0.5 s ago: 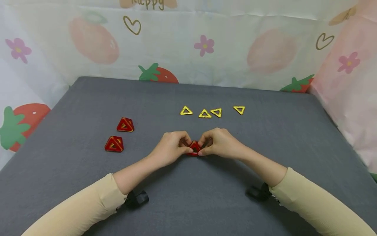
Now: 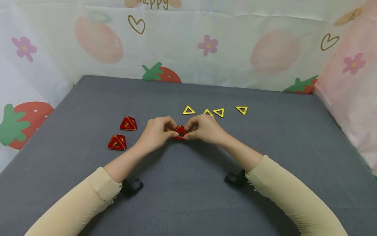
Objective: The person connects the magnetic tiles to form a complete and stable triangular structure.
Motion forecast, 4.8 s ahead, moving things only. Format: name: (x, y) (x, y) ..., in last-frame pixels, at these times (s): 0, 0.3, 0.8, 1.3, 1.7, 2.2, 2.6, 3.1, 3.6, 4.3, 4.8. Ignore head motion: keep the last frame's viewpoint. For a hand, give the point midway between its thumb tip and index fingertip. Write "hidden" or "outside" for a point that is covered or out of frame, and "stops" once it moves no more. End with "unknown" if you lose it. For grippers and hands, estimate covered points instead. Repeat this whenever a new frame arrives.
red magnetic tile pyramid: (180, 132) (171, 125) (160, 120) (152, 121) (151, 122) (151, 122) stops
left hand: (177, 131) (168, 124) (158, 119) (150, 118) (147, 120) (147, 120) (148, 119) (162, 110) (183, 104) (186, 105) (188, 107)
right hand: (182, 134) (174, 127) (164, 122) (157, 122) (155, 123) (155, 123) (155, 123) (166, 113) (194, 103) (234, 101) (239, 106)

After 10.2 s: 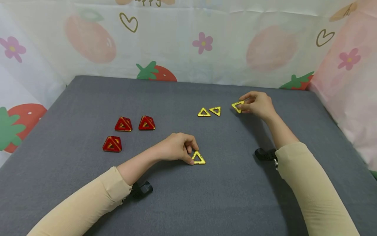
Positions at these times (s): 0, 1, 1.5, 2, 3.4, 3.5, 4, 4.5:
yellow and red triangle tile: (239, 106) (209, 146) (207, 153) stops
left hand: (193, 155) (193, 155) (193, 155) (194, 155) (193, 155) (193, 154) (195, 134) (198, 115)
right hand: (233, 105) (206, 142) (203, 149) (200, 152) (198, 155) stops

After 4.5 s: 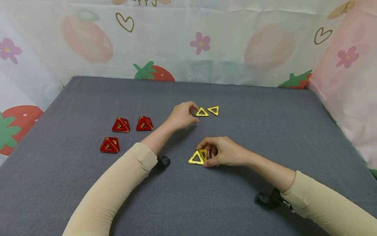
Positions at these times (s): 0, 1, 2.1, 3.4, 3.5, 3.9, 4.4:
yellow and red triangle tile: (202, 113) (203, 112) (201, 113) (189, 146) (189, 148) (192, 151) (192, 152)
left hand: (196, 115) (198, 109) (198, 112) (189, 144) (189, 145) (190, 150) (190, 152)

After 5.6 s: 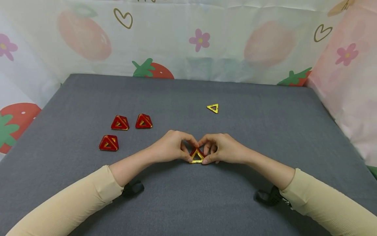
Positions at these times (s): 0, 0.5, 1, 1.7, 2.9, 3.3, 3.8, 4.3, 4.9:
yellow and red triangle tile: (214, 108) (214, 108) (214, 108) (214, 108) (213, 108) (213, 108) (215, 108) (219, 111) (217, 115)
right hand: (197, 152) (196, 152) (195, 152) (208, 131) (212, 107) (211, 107) (213, 108) (215, 109) (214, 115)

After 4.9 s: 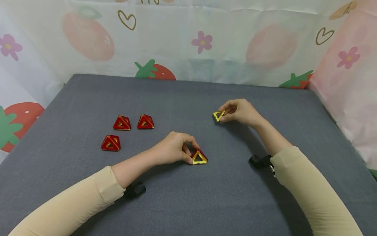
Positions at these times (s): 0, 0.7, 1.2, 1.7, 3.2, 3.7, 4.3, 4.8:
yellow and red triangle tile: (219, 116) (215, 129) (202, 150) (199, 161) (199, 159) stops
right hand: (216, 116) (212, 128) (203, 146) (198, 159) (199, 160) (199, 159) stops

